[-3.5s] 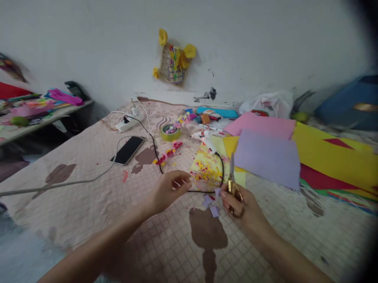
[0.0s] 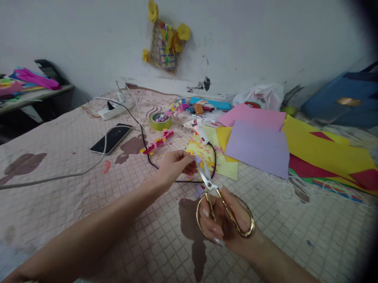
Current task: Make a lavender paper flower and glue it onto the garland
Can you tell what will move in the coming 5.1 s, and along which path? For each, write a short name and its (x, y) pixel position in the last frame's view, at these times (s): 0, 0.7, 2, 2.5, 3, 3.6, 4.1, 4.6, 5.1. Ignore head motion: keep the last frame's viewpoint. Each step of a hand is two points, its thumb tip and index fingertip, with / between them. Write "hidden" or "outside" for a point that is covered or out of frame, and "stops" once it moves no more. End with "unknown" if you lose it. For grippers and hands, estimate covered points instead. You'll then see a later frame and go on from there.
gold-handled scissors: (212, 189) (211, 189) (222, 179) stops
small lavender paper piece: (197, 160) (195, 162) (211, 188) (212, 188) (213, 186) (213, 187) (213, 187) (213, 187) (212, 190)
left hand: (197, 157)/(196, 163) (192, 159)/(192, 164) (215, 188)/(213, 192) (215, 187)/(213, 192) (213, 186)/(214, 189) (213, 186)/(213, 191) (212, 185)/(214, 192) (212, 185)/(213, 192) (214, 188)/(214, 187)
right hand: (218, 186)/(210, 215) (220, 186)/(213, 218) (214, 188)/(217, 200) (214, 188)/(214, 198) (215, 188)/(217, 198) (214, 188)/(214, 197) stops

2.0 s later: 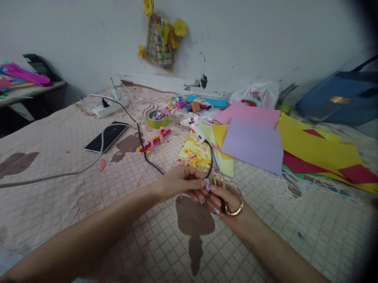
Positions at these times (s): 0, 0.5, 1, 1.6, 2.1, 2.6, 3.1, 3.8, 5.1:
gold-handled scissors: (218, 176) (218, 175) (218, 174) (218, 174) (218, 174) (218, 174) (216, 174) (218, 176) (206, 187)
small lavender paper piece: (207, 185) (208, 184) (209, 183) (209, 183) (209, 184) (209, 184) (208, 187) (207, 187) (195, 163)
left hand: (211, 184)/(209, 189) (211, 183)/(209, 189) (209, 182)/(210, 186) (209, 182)/(209, 187) (208, 182)/(210, 188) (209, 182)/(209, 189) (210, 184)/(210, 184) (211, 184)/(205, 186) (197, 160)/(195, 165)
right hand: (210, 185)/(213, 196) (210, 185)/(210, 194) (211, 185)/(213, 194) (211, 185)/(210, 193) (210, 186)/(210, 194) (210, 186)/(210, 194) (210, 187)/(210, 195) (209, 188)/(214, 201) (213, 189)/(198, 213)

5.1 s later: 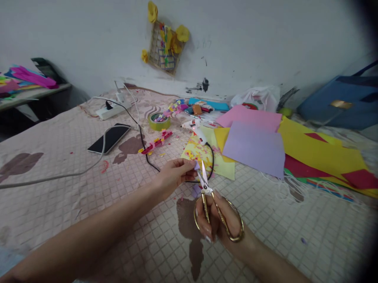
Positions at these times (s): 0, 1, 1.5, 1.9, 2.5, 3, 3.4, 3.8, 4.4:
gold-handled scissors: (207, 190) (209, 189) (209, 189) (209, 191) (208, 193) (224, 180) (223, 179) (223, 177) (219, 177)
small lavender paper piece: (197, 166) (201, 170) (201, 170) (201, 171) (200, 171) (206, 191) (208, 194) (211, 190) (210, 194)
left hand: (198, 163)/(196, 168) (202, 172)/(198, 174) (203, 172)/(199, 174) (202, 172)/(197, 174) (201, 173)/(195, 173) (208, 189)/(204, 191) (208, 194)/(204, 196) (211, 192)/(208, 194) (212, 192)/(209, 193)
right hand: (214, 192)/(199, 216) (216, 191)/(205, 215) (216, 194)/(205, 216) (215, 196)/(205, 218) (211, 199)/(204, 221) (210, 189)/(210, 192) (213, 188)/(214, 196) (215, 188)/(220, 198) (212, 190)/(214, 199)

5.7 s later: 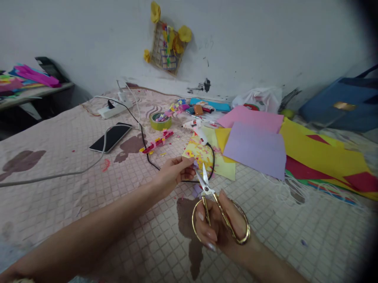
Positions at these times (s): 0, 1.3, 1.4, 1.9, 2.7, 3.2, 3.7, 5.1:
gold-handled scissors: (208, 191) (211, 191) (212, 191) (211, 193) (211, 194) (210, 195) (211, 195) (244, 176)
small lavender paper piece: (196, 164) (200, 169) (200, 170) (200, 169) (201, 171) (200, 171) (200, 171) (206, 188)
left hand: (196, 159)/(193, 166) (204, 172)/(199, 165) (205, 173)/(199, 165) (205, 173)/(199, 165) (203, 174)/(198, 166) (202, 174)/(198, 166) (201, 175)/(198, 166) (211, 194)/(208, 191)
right hand: (219, 191)/(202, 219) (219, 195)/(206, 218) (220, 195)/(207, 219) (217, 197)/(205, 219) (218, 197)/(204, 221) (218, 199)/(203, 222) (218, 199)/(204, 223) (246, 184)/(249, 183)

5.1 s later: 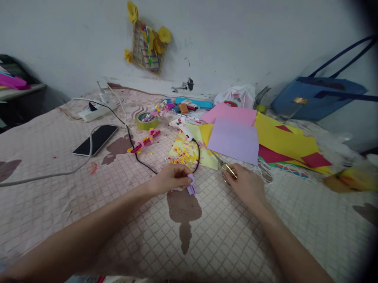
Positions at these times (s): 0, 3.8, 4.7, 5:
small lavender paper piece: (191, 178) (193, 178) (191, 176) (192, 186)

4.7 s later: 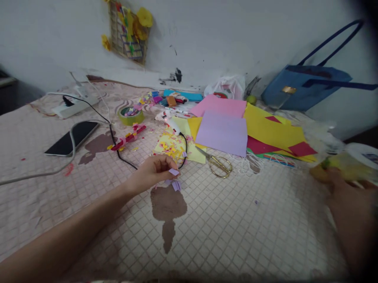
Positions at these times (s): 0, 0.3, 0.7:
small lavender paper piece: (174, 172) (174, 183) (178, 190)
left hand: (179, 175)/(176, 172) (180, 174)/(178, 175) (181, 197)/(185, 191)

